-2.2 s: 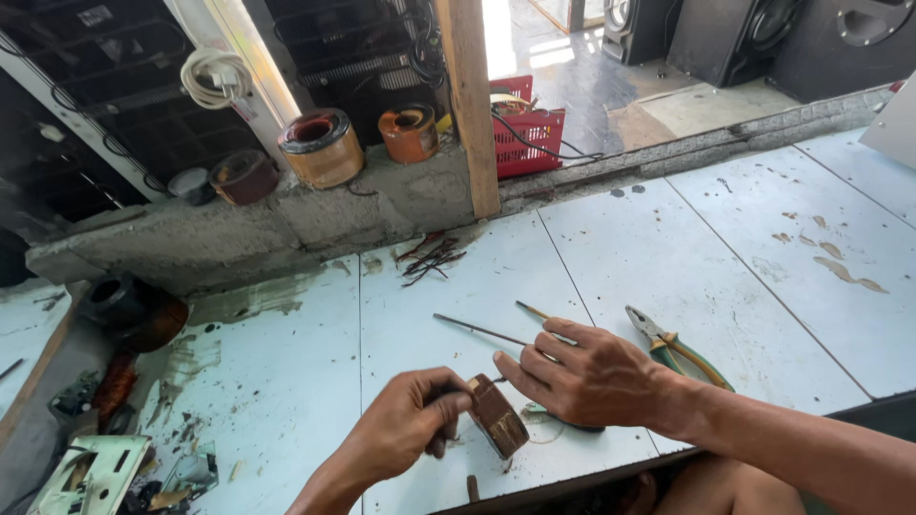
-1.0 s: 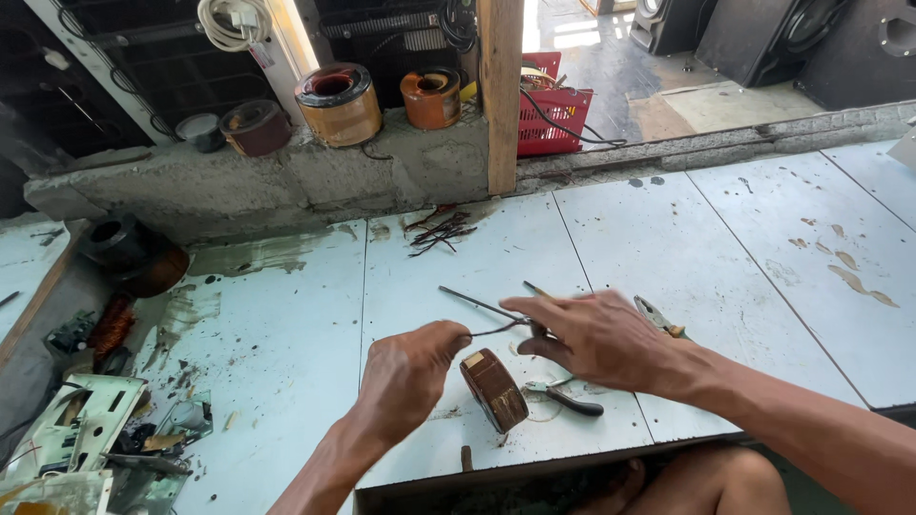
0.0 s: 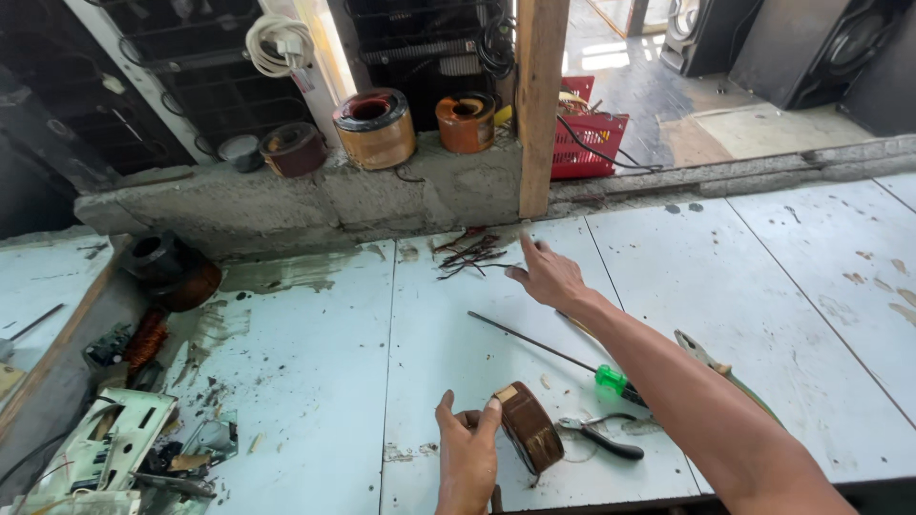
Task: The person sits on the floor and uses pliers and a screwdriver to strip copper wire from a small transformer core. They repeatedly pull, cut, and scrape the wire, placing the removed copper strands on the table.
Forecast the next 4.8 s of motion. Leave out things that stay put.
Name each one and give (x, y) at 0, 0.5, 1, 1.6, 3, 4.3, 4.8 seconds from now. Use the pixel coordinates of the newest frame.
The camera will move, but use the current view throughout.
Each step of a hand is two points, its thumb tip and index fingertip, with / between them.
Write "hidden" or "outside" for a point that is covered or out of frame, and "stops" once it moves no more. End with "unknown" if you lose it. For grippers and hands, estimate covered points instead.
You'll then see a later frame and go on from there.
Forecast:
brown ring-shaped transformer core: (527, 428) (524, 429) (520, 425) (510, 405) stops
small black-handled cutting pliers: (597, 431) (586, 433) (601, 423) (563, 454) (554, 453) (548, 439) (546, 435)
bent strand of copper wire: (487, 266) (486, 285) stops
left hand: (490, 397)/(443, 396) (509, 399)/(468, 402) (507, 400)/(481, 380) (495, 382)/(483, 364) (507, 388)/(492, 371) stops
right hand: (506, 269)/(518, 239) (605, 430)/(576, 399) (581, 406)/(569, 400) (552, 452)/(546, 460) (545, 435)/(548, 458) (546, 441)/(568, 445) (542, 438)/(559, 448)

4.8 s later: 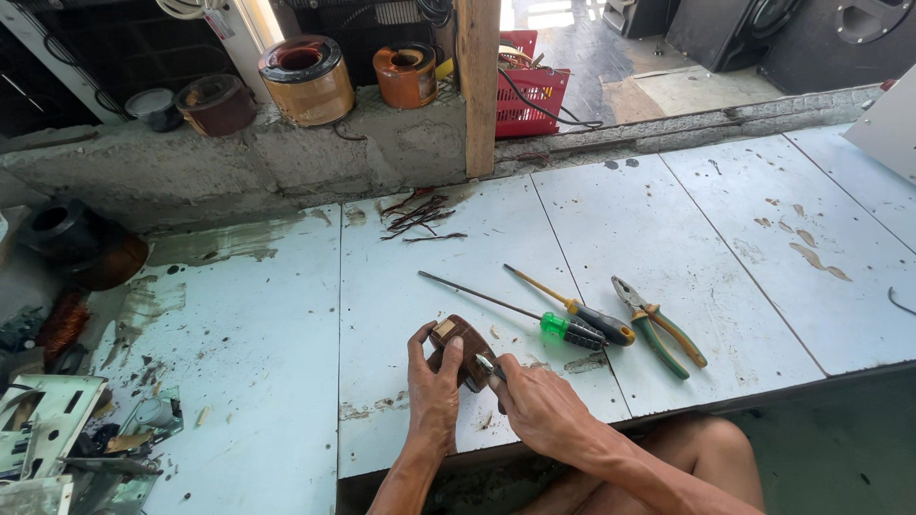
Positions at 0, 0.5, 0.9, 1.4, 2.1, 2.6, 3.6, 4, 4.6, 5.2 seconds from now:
small black-handled cutting pliers: (494, 370) (490, 372) (489, 360) (500, 335) (451, 396) (507, 385) (503, 387) (503, 390) (499, 384) (494, 376)
right hand: (493, 378)/(509, 386) (486, 377)/(500, 391) (490, 368)/(480, 340) (489, 341)/(492, 340) (456, 396)/(458, 387) (491, 384)/(505, 402) (491, 380)/(494, 401) (492, 381)/(503, 396) (491, 383)/(496, 405) (492, 380)/(516, 392)

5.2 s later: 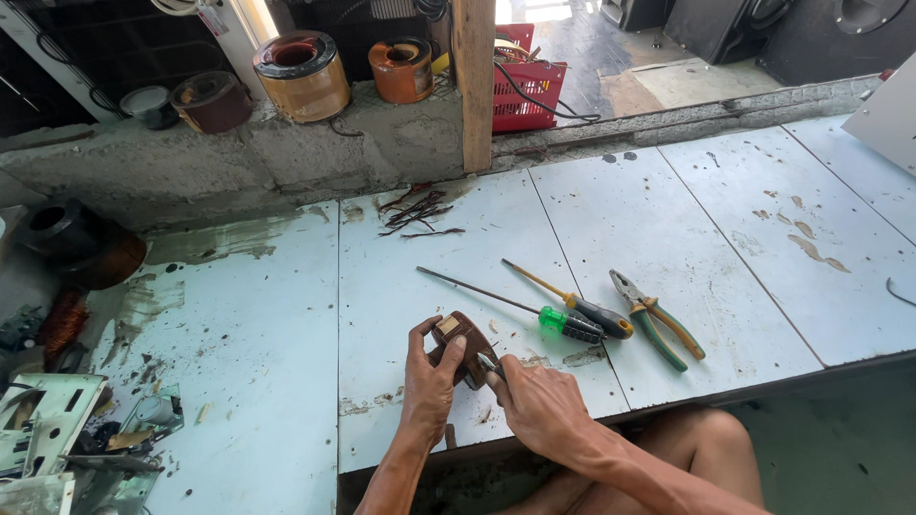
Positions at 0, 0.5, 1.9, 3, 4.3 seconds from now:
small black-handled cutting pliers: (492, 369) (490, 367) (476, 347) (500, 376) (497, 374)
left hand: (461, 337)/(445, 320) (459, 336)/(442, 320) (443, 328)/(433, 315) (452, 335)/(439, 317) (460, 339)/(444, 318)
right hand: (490, 373)/(514, 385) (483, 373)/(503, 384) (475, 351)/(472, 331) (483, 381)/(492, 392) (484, 372)/(498, 396)

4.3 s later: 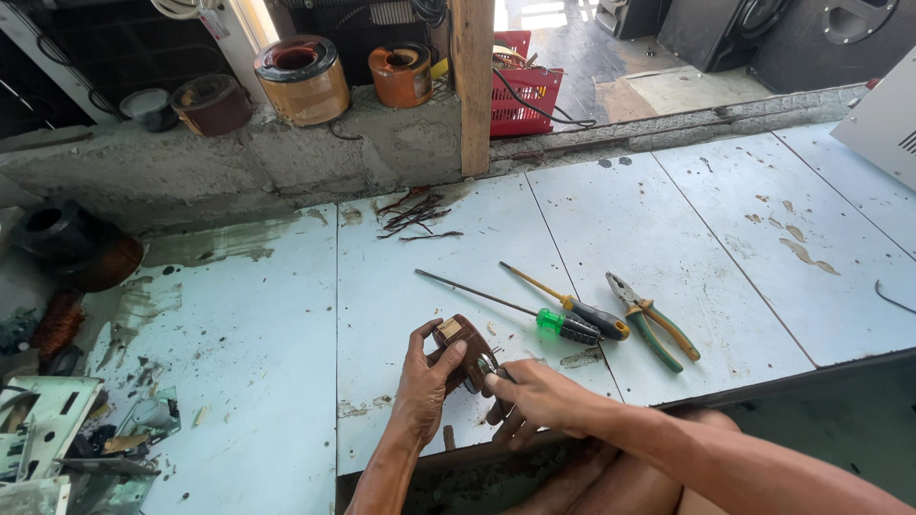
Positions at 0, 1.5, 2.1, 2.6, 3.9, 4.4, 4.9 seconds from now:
small black-handled cutting pliers: (498, 376) (490, 373) (466, 378) (476, 363) (491, 385) (499, 388) (492, 375)
right hand: (486, 374)/(500, 398) (475, 381)/(501, 389) (463, 379)/(472, 368) (490, 350)/(472, 339) (481, 382)/(486, 404) (488, 379)/(496, 397) (481, 374)/(501, 401)

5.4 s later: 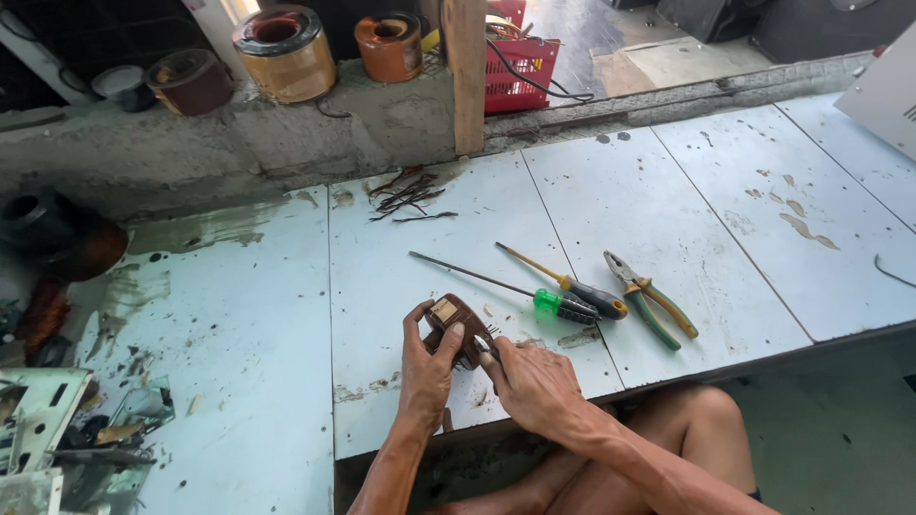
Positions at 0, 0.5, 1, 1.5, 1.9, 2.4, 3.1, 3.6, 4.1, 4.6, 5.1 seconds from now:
small black-handled cutting pliers: (488, 351) (488, 350) (481, 354) (482, 356) (471, 342) (511, 357) (495, 365) (499, 370) (491, 358) (488, 352) (487, 351)
right hand: (483, 354)/(505, 365) (475, 355)/(501, 370) (482, 354)/(476, 332) (482, 362)/(475, 341) (478, 329)/(485, 331) (499, 366)/(489, 372) (481, 369)/(485, 382) (482, 366)/(492, 384) (476, 360)/(485, 381) (481, 359)/(503, 374) (473, 354)/(496, 376)

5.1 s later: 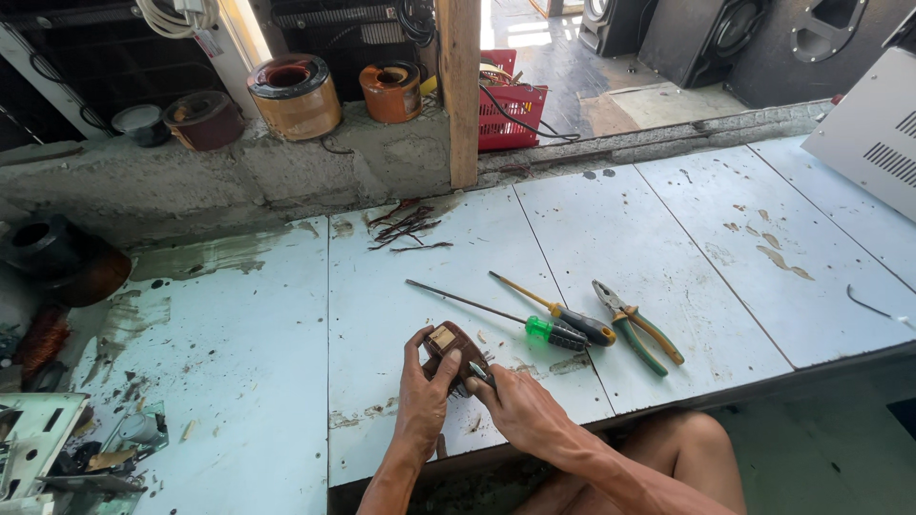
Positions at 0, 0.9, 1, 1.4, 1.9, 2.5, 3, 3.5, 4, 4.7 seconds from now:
small black-handled cutting pliers: (482, 375) (441, 409) (454, 394) (465, 364) (523, 338) (491, 394) (529, 360) (515, 372) hidden hidden
left hand: (456, 350)/(438, 327) (451, 347)/(434, 327) (449, 346)/(434, 326) (449, 345)/(432, 325) (450, 346)/(431, 321) (451, 348)/(437, 317) (447, 344)/(420, 322) (453, 350)/(421, 321) (432, 352)/(433, 355) (433, 353)/(441, 345)
right hand: (470, 378)/(492, 400) (458, 393)/(453, 399) (447, 398)/(452, 385) (471, 351)/(479, 349) (509, 346)/(505, 352) (474, 385)/(484, 407) (516, 366)/(528, 364) (516, 346)/(518, 329) (456, 332)/(461, 323) (482, 317)/(463, 313)

